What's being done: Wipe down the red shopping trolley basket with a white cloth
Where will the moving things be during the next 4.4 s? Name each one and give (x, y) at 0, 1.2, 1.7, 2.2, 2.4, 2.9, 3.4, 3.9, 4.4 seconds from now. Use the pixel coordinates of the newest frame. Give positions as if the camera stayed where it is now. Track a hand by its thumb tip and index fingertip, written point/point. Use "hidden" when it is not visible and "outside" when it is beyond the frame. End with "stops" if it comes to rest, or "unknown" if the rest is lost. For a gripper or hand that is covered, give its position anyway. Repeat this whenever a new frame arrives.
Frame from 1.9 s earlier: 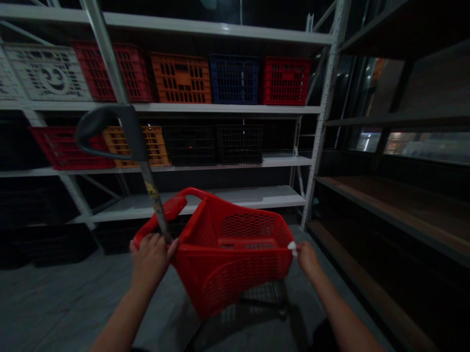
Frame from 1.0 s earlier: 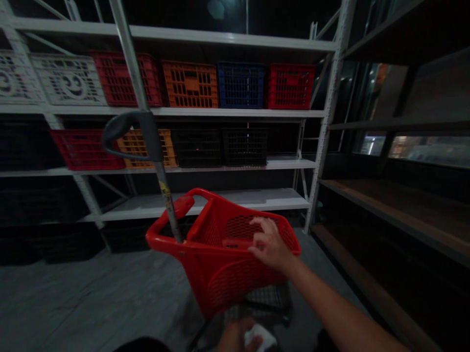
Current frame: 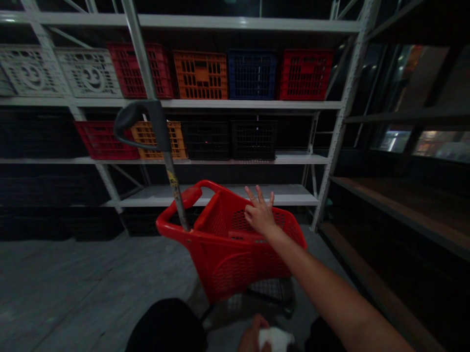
white cloth: (275, 339) (243, 309) (245, 315) (226, 285) (227, 276) (238, 238) (230, 241) (210, 237) (212, 237)
left hand: (267, 345)/(267, 329) (247, 314)/(249, 310) (239, 307)/(231, 312) (223, 277)/(222, 277) (232, 283)/(229, 280) (193, 248)/(185, 235) (192, 225)/(184, 227) stops
right hand: (248, 213)/(247, 215) (249, 281)/(252, 286) unknown

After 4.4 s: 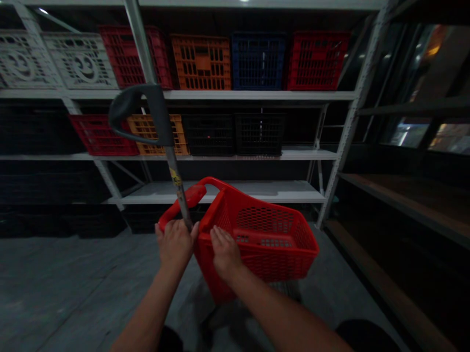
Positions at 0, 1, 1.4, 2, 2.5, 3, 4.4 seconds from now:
red shopping trolley: (241, 241) (242, 240) (241, 240) (241, 238) (240, 238) (238, 237) (229, 232)
white cloth: (219, 240) (223, 241) (235, 243) (265, 245) (235, 239) (304, 251) (260, 280)
left hand: (198, 226)/(189, 227) (197, 225)/(189, 225) (194, 221)/(187, 221) (198, 220)/(190, 220) (196, 220)/(187, 220) (195, 216)/(187, 216) (252, 261)/(231, 252)
right hand: (216, 249)/(209, 232) (222, 237)/(218, 242) (236, 241)/(230, 243) (270, 250)/(263, 245) (238, 244)/(233, 243) (312, 256)/(306, 253) (260, 280)/(254, 280)

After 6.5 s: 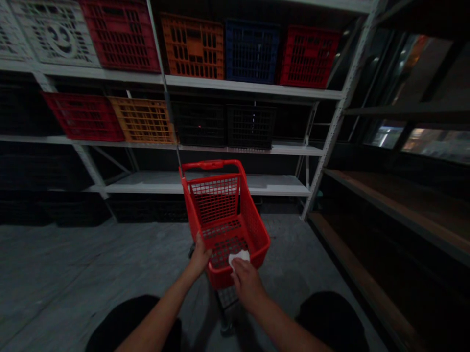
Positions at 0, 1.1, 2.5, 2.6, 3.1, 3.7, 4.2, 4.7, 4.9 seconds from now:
red shopping trolley: hidden (225, 225) (223, 226) (223, 226) (223, 225) (220, 227) (219, 227) (219, 230) (218, 234)
white cloth: (239, 258) (256, 237) (249, 262) (251, 256) (246, 257) (244, 229) (242, 226) (249, 221) (252, 219)
right hand: (237, 272)/(229, 262) (259, 233)/(258, 237) (252, 255)/(250, 255) (253, 251)/(251, 252) (248, 250)/(246, 253) (245, 227)/(243, 229) (243, 225)/(241, 225) unknown

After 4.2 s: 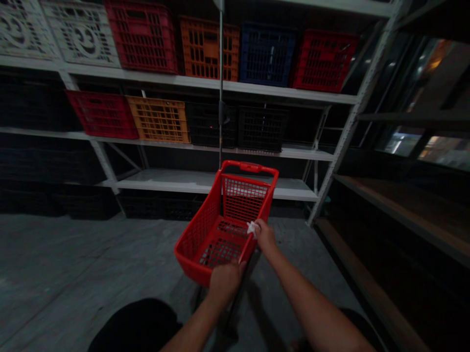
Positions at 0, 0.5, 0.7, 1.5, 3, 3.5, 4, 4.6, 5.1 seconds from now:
red shopping trolley: (229, 228) (229, 232) (229, 236) (228, 233) (219, 234) (217, 230) stops
white cloth: (253, 229) (259, 224) (262, 222) (256, 224) (292, 207) (274, 216) (263, 220) (278, 218) (283, 191)
left hand: (245, 263)/(235, 268) (233, 271)/(227, 278) (225, 275)/(220, 282) (219, 260)/(211, 269) (220, 235)/(213, 243) (250, 221)/(243, 226) (247, 222)/(240, 227) (244, 222)/(236, 227) (244, 226)/(235, 228)

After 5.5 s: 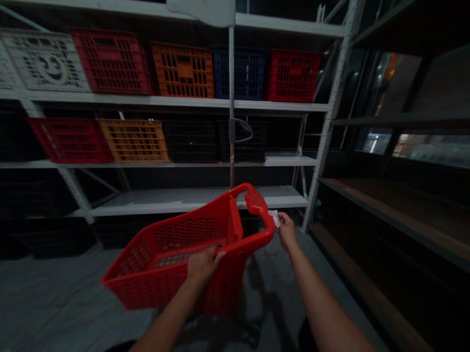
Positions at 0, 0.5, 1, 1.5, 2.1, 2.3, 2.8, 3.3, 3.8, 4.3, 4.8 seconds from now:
red shopping trolley: (195, 254) (195, 259) (193, 259) (192, 261) (193, 255) (198, 254) (200, 253) (203, 247) (198, 247) (194, 247) (196, 244)
white cloth: (275, 218) (287, 231) (262, 220) (231, 245) (262, 235) (255, 224) (259, 234) (262, 220) (237, 215) (215, 245) (217, 235)
left hand: (223, 252)/(215, 254) (225, 254)/(217, 256) (227, 251)/(219, 255) (227, 252)/(219, 256) (211, 255)/(208, 256) (201, 251)/(200, 257) (245, 255)/(235, 255) (224, 255)/(216, 263) (227, 260)/(213, 258) (225, 259)/(210, 258) (223, 258)/(210, 256)
right hand: (275, 219)/(274, 216) (286, 233)/(286, 228) (261, 219)/(263, 221) (236, 239)/(231, 246) (261, 229)/(256, 230) (256, 227)/(252, 227) (261, 239)/(259, 237) (263, 223)/(260, 222) (238, 219)/(233, 221) (214, 238)/(210, 241) (225, 227)/(220, 231)

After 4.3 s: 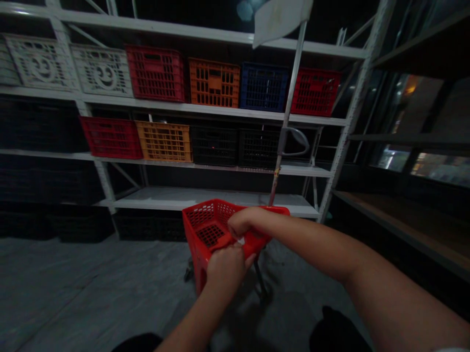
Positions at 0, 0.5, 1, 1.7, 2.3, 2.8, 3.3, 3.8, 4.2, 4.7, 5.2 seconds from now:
white cloth: (241, 241) (241, 233) (254, 217) (236, 235) (262, 238) (272, 222) (258, 220) (253, 227) (294, 225) (266, 228) (269, 236)
left hand: (252, 254)/(237, 252) (249, 254)/(236, 250) (244, 253)/(230, 249) (240, 250)/(227, 248) (237, 252)/(220, 247) (233, 252)/(218, 244) (253, 245)/(239, 223) (245, 233)/(235, 221) (237, 231)/(233, 224) stops
right hand: (240, 234)/(237, 237) (248, 226)/(244, 229) (256, 218)/(254, 220) (245, 237)/(242, 239) (264, 240)/(266, 235) (273, 223)/(268, 223) (252, 199)/(253, 195) (256, 228)/(253, 229) (294, 221)/(295, 219) (269, 236)/(266, 238) (274, 233)/(272, 229)

